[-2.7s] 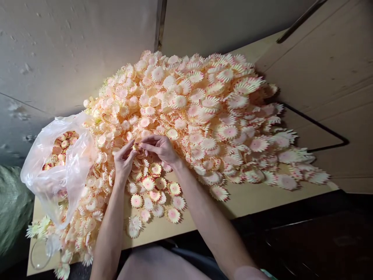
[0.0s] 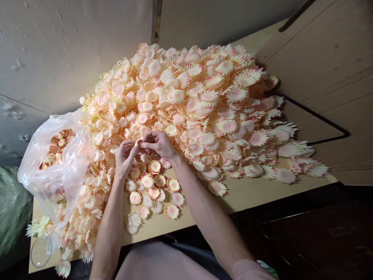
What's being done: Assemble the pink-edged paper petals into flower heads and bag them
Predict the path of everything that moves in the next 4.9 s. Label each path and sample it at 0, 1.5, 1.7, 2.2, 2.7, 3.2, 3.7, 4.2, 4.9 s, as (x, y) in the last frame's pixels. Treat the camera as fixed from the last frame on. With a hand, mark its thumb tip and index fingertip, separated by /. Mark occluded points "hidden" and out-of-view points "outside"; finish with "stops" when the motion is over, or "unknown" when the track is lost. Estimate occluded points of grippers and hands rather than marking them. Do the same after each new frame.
stack of pink-edged paper petals: (138, 143) (135, 145) (135, 144) (131, 146) (127, 143) (133, 143) (136, 143) stops
left hand: (136, 147)/(136, 144) (135, 147)/(136, 145) (135, 147)/(136, 145) (130, 146)/(129, 147) (123, 143)/(121, 142) (131, 146)/(130, 144) (135, 147)/(134, 144) stops
right hand: (141, 146)/(144, 143) (139, 148)/(144, 145) (140, 148)/(145, 145) (140, 148)/(149, 144) (147, 137)/(151, 135) (138, 148)/(140, 142) (139, 148)/(142, 145) stops

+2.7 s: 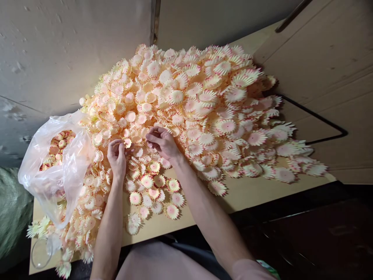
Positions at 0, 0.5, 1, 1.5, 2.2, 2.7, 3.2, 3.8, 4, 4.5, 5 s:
stack of pink-edged paper petals: (127, 143) (133, 143) (135, 144) (136, 143) (138, 143) (138, 144) (138, 145) (138, 145) (139, 145) (138, 146) (135, 146)
left hand: (122, 144)/(121, 143) (131, 146)/(130, 144) (134, 147)/(133, 145) (135, 148)/(134, 145) (136, 148)/(135, 146) (135, 148)/(135, 146) (136, 149)/(136, 146) (136, 149)/(136, 146) (136, 149)/(136, 146) (136, 149)/(136, 146) (132, 148)/(131, 147)
right hand: (147, 137)/(151, 136) (138, 148)/(139, 143) (138, 148)/(142, 145) (139, 148)/(142, 145) (140, 148)/(142, 145) (140, 149)/(142, 146) (140, 149)/(142, 146) (140, 149)/(142, 146) (140, 150)/(142, 146) (139, 150)/(142, 146) (141, 149)/(146, 143)

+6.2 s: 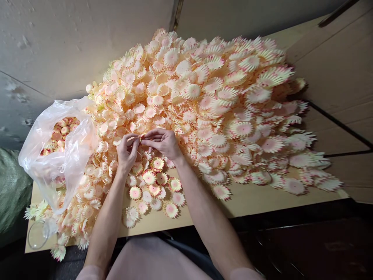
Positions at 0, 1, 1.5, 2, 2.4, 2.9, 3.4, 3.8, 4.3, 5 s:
left hand: (139, 140)/(138, 138) (131, 137)/(127, 136) (139, 140)/(137, 138) (132, 139)/(130, 138) (128, 137)/(124, 137) (141, 142)/(137, 137) (135, 139)/(130, 139) (133, 140)/(128, 139) (132, 137)/(127, 135) (141, 141)/(138, 138)
right hand: (143, 144)/(145, 138) (155, 134)/(161, 131) (143, 144)/(146, 139) (148, 143)/(153, 138) (161, 134)/(167, 130) (144, 145)/(146, 139) (147, 145)/(153, 140) (155, 142)/(163, 137) (158, 130)/(160, 129) (145, 142)/(147, 137)

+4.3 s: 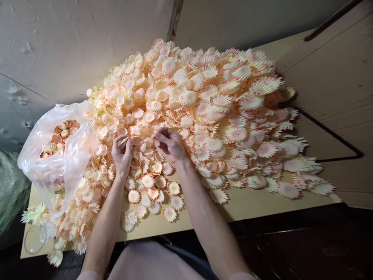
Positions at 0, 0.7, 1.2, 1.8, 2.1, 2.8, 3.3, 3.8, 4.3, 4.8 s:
stack of pink-edged paper petals: (135, 141) (141, 141) stops
left hand: (131, 141)/(127, 139) (140, 145)/(137, 141) (141, 145)/(138, 141) (142, 146)/(139, 142) (142, 146)/(140, 142) (142, 146)/(140, 142) (141, 145)/(138, 142) (141, 146)/(139, 142) (143, 146)/(140, 143) (138, 144)/(136, 143)
right hand: (157, 135)/(159, 133) (144, 146)/(147, 141) (144, 145)/(146, 141) (145, 145)/(147, 141) (146, 145)/(147, 142) (145, 147)/(152, 145) (145, 146)/(149, 144) (145, 146)/(149, 144) (146, 146)/(151, 144) (146, 146)/(153, 143)

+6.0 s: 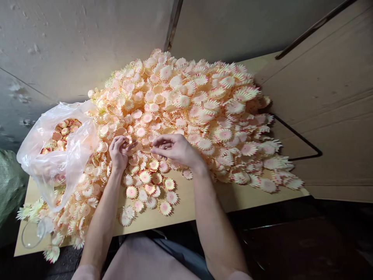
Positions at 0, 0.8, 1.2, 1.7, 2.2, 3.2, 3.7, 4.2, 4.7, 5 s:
stack of pink-edged paper petals: hidden (152, 167) (153, 153) (131, 138) (130, 137) (134, 140) stops
pink-edged paper petal cluster: hidden hidden hidden (138, 136) (156, 132) hidden hidden hidden hidden hidden
left hand: (123, 138)/(124, 140) (139, 144)/(136, 144) (141, 146)/(139, 141) (137, 146)/(130, 137) (137, 144)/(128, 132) (140, 146)/(133, 134) (137, 143)/(135, 138) (133, 141)/(129, 133) (137, 143)/(132, 138) (134, 142)/(130, 139)
right hand: (152, 153)/(154, 149) (159, 168)/(150, 167) (160, 157)/(154, 153) (139, 139)/(141, 138) (161, 127)/(158, 128) (154, 134)/(147, 137) (156, 130)/(150, 134) (156, 129)/(149, 133) (154, 130)/(148, 134) (141, 142)/(141, 138)

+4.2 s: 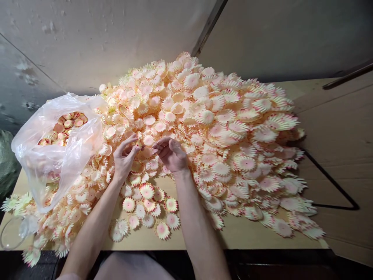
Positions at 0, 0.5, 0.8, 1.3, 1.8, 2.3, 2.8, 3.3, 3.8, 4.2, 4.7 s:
stack of pink-edged paper petals: (139, 145) (141, 148) (139, 147) (140, 146) (139, 146) (145, 147) (146, 149) stops
left hand: (140, 148)/(137, 138) (144, 151)/(140, 143) (142, 149)/(137, 145) (145, 153)/(136, 133) (144, 150)/(142, 143) (148, 155)/(144, 142) (149, 156)/(148, 142) stops
right hand: (170, 141)/(160, 143) (168, 142)/(159, 144) (150, 152)/(150, 147) (151, 147)/(151, 142) (148, 150)/(147, 145) (150, 149)/(151, 145) (150, 150)/(150, 145) (150, 149)/(152, 146) (151, 149)/(152, 146) (150, 152)/(151, 147) (149, 153)/(150, 148)

